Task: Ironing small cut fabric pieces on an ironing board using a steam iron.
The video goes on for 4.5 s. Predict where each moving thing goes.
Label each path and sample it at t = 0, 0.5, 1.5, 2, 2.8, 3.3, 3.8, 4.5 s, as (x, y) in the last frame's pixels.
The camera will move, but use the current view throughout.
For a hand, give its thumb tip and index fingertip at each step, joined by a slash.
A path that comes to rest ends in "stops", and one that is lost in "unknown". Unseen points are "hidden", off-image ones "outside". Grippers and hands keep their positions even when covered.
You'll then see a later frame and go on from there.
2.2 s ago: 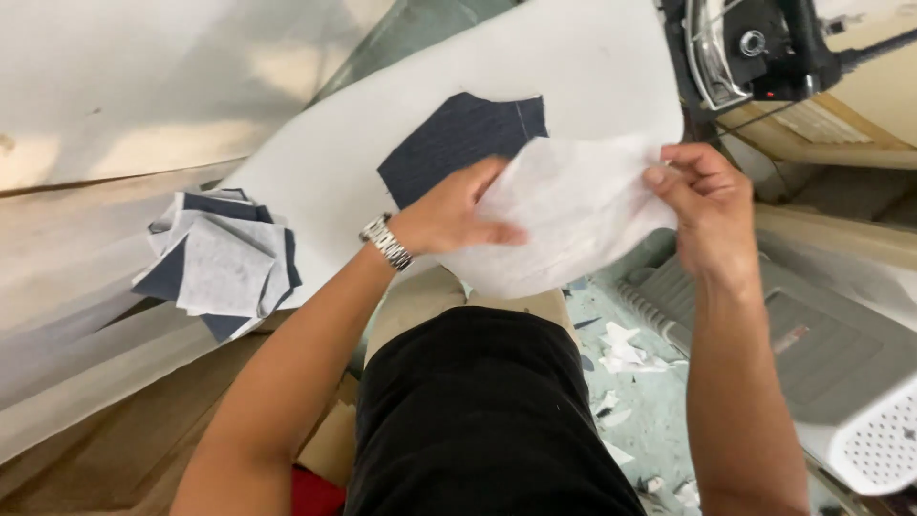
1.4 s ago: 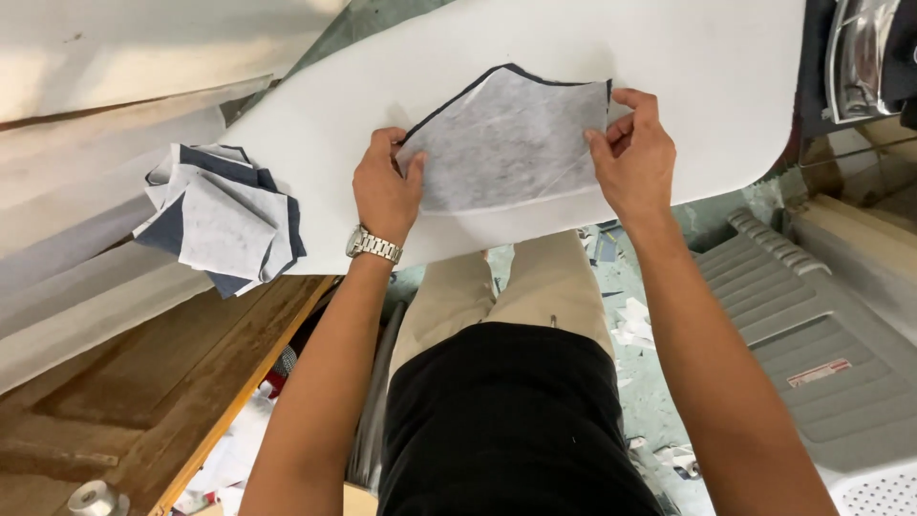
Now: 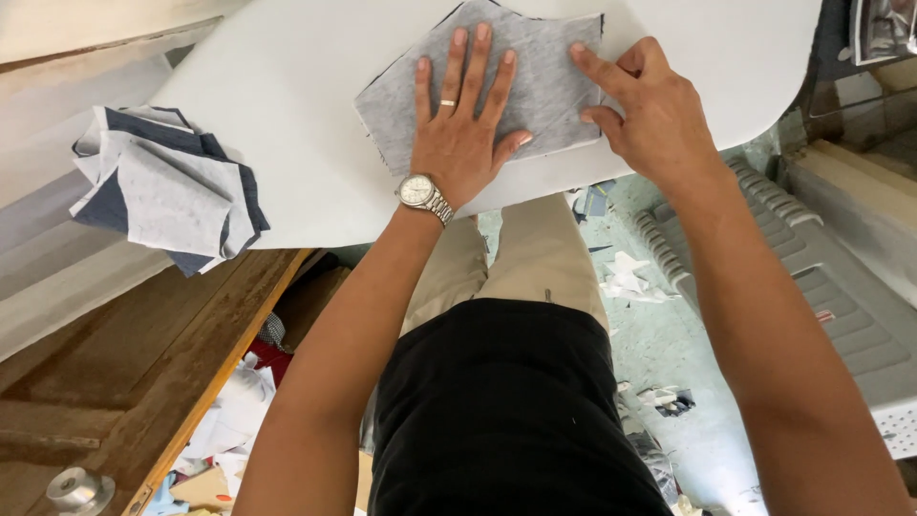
black and chrome steam iron: (885, 29) (885, 29) (885, 29) outside (554, 101) (557, 103) (567, 100) (576, 100)
left hand: (538, 131)/(511, 54) (516, 130)/(507, 74) (487, 148)/(489, 60) (485, 153)/(489, 62) (476, 133)/(478, 57) (465, 114)/(482, 58) (445, 146)/(444, 74) (439, 116)/(447, 69)
right hand: (584, 114)/(577, 49) (592, 115)/(592, 37) (587, 117)/(587, 38) outside (518, 58)/(588, 90) (526, 56)/(601, 96) (527, 56)/(604, 96) (537, 59)/(591, 82)

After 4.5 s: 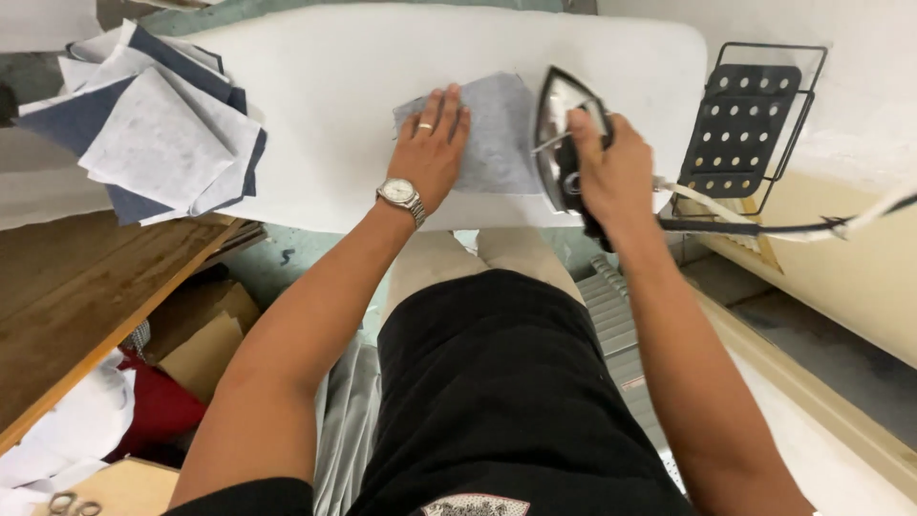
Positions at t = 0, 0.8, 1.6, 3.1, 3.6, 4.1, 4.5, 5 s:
black and chrome steam iron: (576, 151) (517, 142) (475, 154) (405, 148) (410, 157) (465, 161) (523, 179) (452, 112)
left hand: (448, 142)/(464, 110) (415, 171)/(413, 124) (415, 174)/(414, 124) (345, 158)/(334, 126) (339, 157)/(330, 128) (354, 142)/(358, 124) (398, 138)/(393, 102) (458, 182)/(416, 160)
right hand: (573, 114)/(582, 144) (499, 103)/(543, 140) (450, 114)/(485, 147) (356, 124)/(405, 151) (360, 158)/(417, 165) (419, 210)/(464, 181) (487, 229)/(519, 193) (407, 142)/(445, 109)

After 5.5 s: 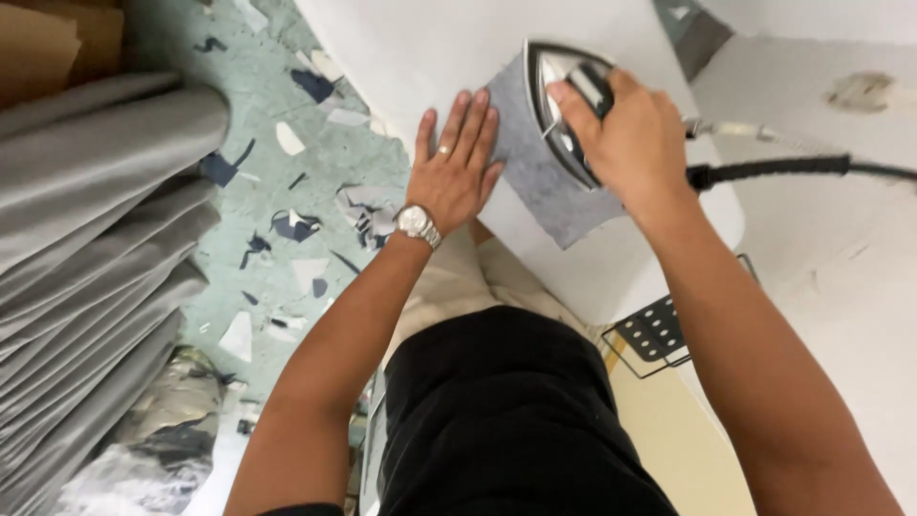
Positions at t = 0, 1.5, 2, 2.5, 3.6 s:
black and chrome steam iron: (590, 115) (594, 226) (595, 227) (574, 200) (576, 239)
right hand: (549, 93)/(600, 102) (548, 254)/(583, 244) (545, 263)/(586, 249) (541, 204)/(579, 198) (532, 251)/(574, 242)

